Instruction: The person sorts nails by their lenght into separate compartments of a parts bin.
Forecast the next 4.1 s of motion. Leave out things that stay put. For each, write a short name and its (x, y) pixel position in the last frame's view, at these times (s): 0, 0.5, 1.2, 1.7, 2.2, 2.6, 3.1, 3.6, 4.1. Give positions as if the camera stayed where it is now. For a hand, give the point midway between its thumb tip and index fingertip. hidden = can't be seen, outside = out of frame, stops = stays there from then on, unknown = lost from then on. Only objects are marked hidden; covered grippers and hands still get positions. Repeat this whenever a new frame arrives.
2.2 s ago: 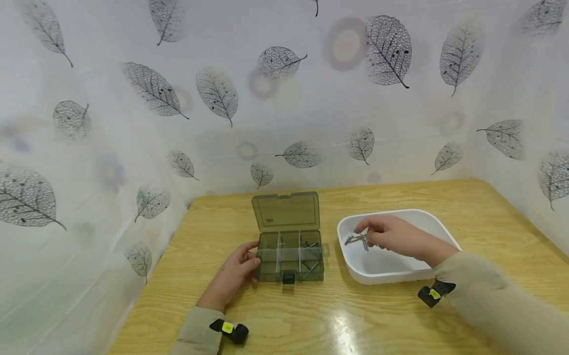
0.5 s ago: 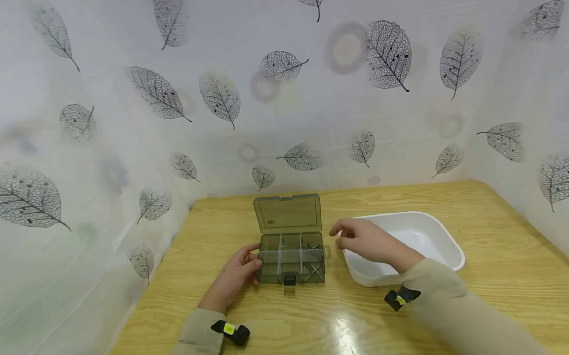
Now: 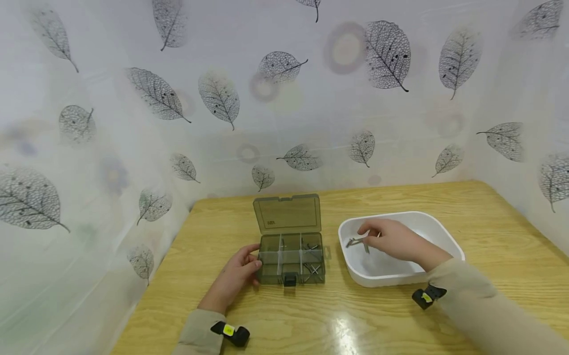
silver nail: hidden (371, 242) (381, 253) (382, 249) (375, 243) (358, 239) (323, 246) (293, 249) (291, 249)
right hand: (361, 238) (377, 245) (382, 255) (383, 251) (374, 245) (359, 243) (323, 248) (293, 250) (292, 249)

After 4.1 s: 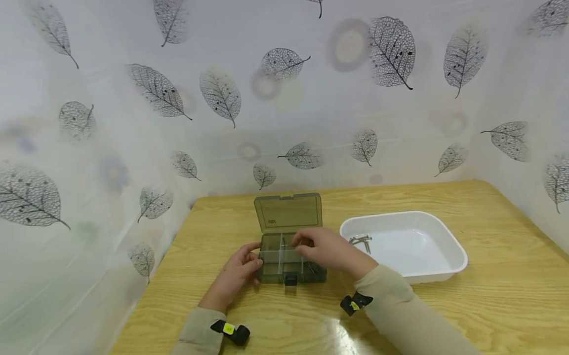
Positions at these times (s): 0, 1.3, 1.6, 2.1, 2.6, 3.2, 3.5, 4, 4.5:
silver nail: hidden (363, 239) (363, 239) (371, 243) (375, 250) (370, 247) (365, 245) (342, 241) (312, 238)
right hand: (294, 249) (365, 241) (367, 241) (372, 248) (376, 254) (373, 249) (366, 247) (341, 242) (311, 237)

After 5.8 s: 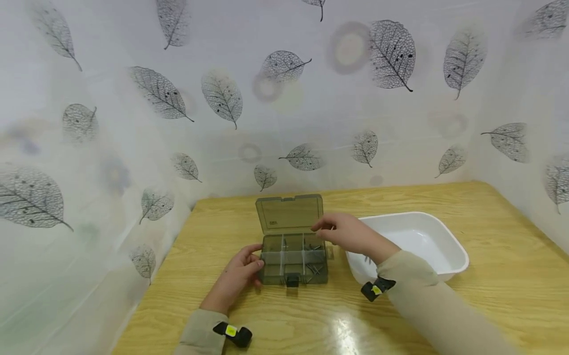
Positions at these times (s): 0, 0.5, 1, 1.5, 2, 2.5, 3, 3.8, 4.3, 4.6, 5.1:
silver nail: (382, 256) (382, 256) (382, 256) (380, 255) (382, 253) (378, 246) (361, 243) (316, 236) (298, 235) (298, 235) hidden
right hand: (314, 232) (354, 237) (381, 248) (380, 257) (383, 255) (378, 248) (361, 242) (315, 236) (297, 235) (295, 234) (312, 235)

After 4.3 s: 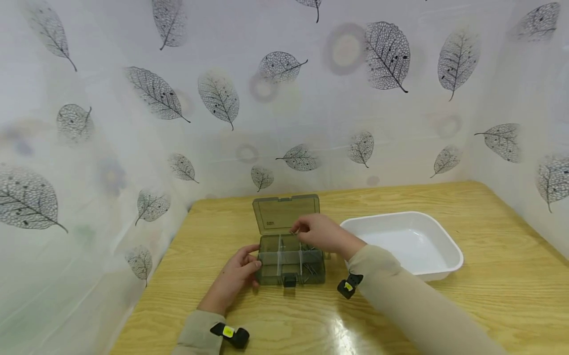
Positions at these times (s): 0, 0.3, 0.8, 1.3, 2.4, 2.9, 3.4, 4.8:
silver nail: (355, 245) (355, 245) (355, 245) (355, 245) (355, 245) (362, 251) (367, 252) (341, 239)
right hand: (293, 235) (292, 234) (308, 235) (336, 237) (362, 249) (365, 255) (367, 257) (341, 238)

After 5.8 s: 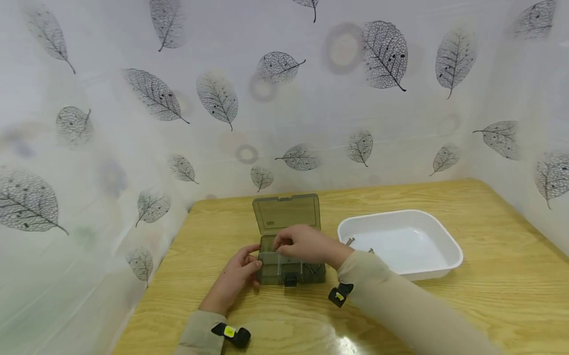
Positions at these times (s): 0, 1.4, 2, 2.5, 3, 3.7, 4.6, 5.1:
silver nail: (366, 254) (366, 254) (366, 254) (368, 255) (369, 258) (362, 247) (303, 249) (272, 255)
right hand: (275, 251) (323, 237) (365, 248) (369, 257) (372, 258) (361, 244) (302, 248) (272, 254)

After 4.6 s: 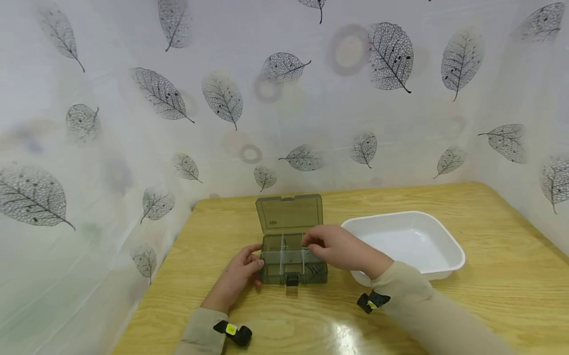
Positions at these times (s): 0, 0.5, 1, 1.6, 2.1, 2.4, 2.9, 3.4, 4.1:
silver nail: (306, 248) (275, 254) hidden hidden hidden hidden hidden hidden hidden
right hand: (304, 248) (275, 253) (271, 252) (293, 244) (323, 237) (342, 235) (356, 242) (355, 248) (361, 253)

